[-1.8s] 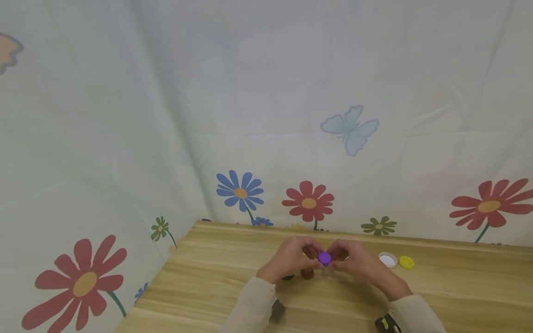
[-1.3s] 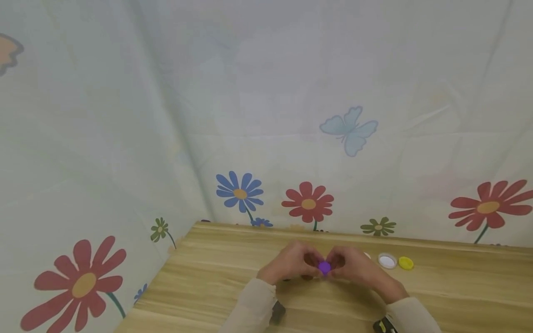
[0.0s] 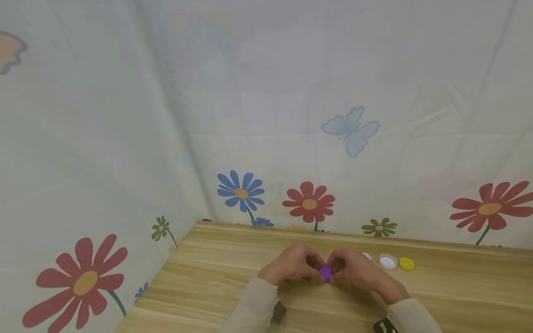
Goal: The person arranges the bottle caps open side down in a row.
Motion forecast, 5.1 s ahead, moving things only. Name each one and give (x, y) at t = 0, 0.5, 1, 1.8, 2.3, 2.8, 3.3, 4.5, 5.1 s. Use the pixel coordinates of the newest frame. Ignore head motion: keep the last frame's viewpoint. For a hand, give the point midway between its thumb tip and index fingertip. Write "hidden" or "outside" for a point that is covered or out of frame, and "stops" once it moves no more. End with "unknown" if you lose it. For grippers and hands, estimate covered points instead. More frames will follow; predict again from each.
left hand: (317, 269) (320, 256) (327, 251) (332, 253) (332, 255) (331, 250) (332, 251) (335, 253) (337, 259)
right hand: (321, 270) (334, 254) (340, 249) (339, 254) (337, 254) (336, 250) (337, 251) (337, 252) (339, 259)

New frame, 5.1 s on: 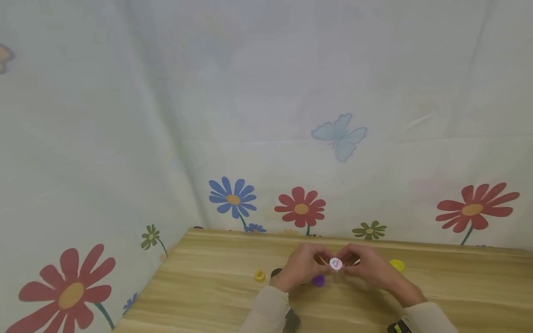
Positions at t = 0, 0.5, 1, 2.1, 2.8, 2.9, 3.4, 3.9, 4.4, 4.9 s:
small white cap with red print: (336, 264) (336, 267) (336, 273) (336, 278) stops
left hand: (329, 263) (328, 266) (328, 271) (328, 276) (329, 274) (330, 270) (336, 258) (343, 257) (346, 259) (346, 260)
right hand: (332, 262) (331, 267) (331, 271) (330, 276) (332, 274) (334, 268) (347, 256) (351, 257) (351, 259) (349, 262)

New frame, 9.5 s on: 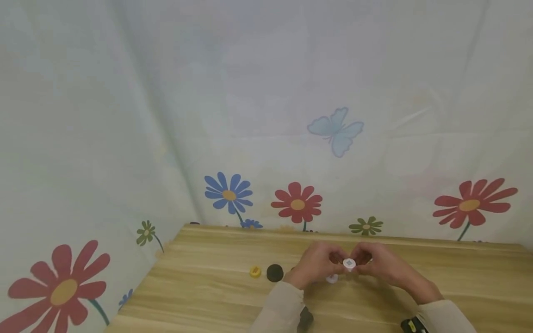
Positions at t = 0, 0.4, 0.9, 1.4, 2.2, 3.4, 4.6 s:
small white cap with gray print: (349, 264) (349, 267) (350, 272) (349, 275) (350, 279) stops
wide plain white cap: hidden hidden hidden hidden (377, 255) (373, 259) (366, 255)
left hand: (341, 262) (342, 265) (342, 270) (341, 272) (347, 258) (359, 257) (354, 252)
right hand: (343, 262) (344, 265) (344, 270) (345, 273) (358, 251) (367, 256) (361, 253)

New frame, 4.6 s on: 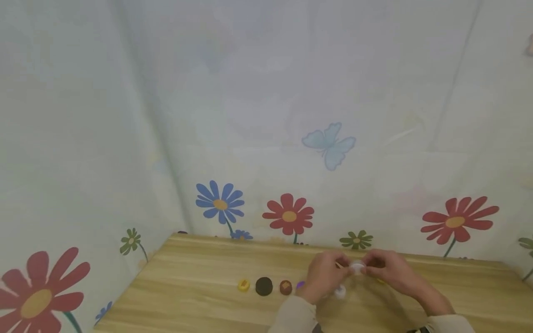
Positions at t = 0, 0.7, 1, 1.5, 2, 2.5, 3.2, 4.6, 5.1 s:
wide plain white cap: (357, 267) (357, 266) (357, 267) (358, 273) (357, 279) (358, 284) (360, 288) (363, 292) (363, 292)
left hand: (345, 264) (349, 262) (348, 265) (350, 273) (348, 277) (347, 282) (348, 284) (366, 275) (366, 270)
right hand: (352, 265) (353, 259) (352, 262) (352, 270) (352, 277) (353, 282) (357, 287) (373, 274) (371, 269)

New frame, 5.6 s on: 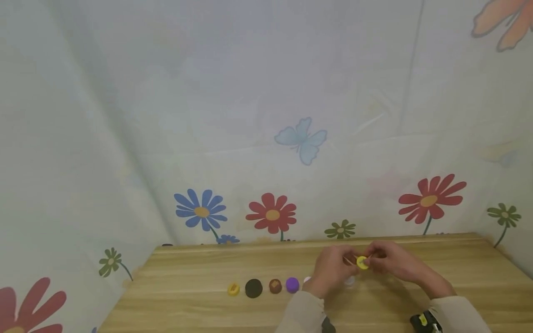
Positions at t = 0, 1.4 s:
bright yellow bottle cap: (362, 263) (363, 274)
left hand: (353, 260) (354, 272)
right hand: (355, 257) (357, 272)

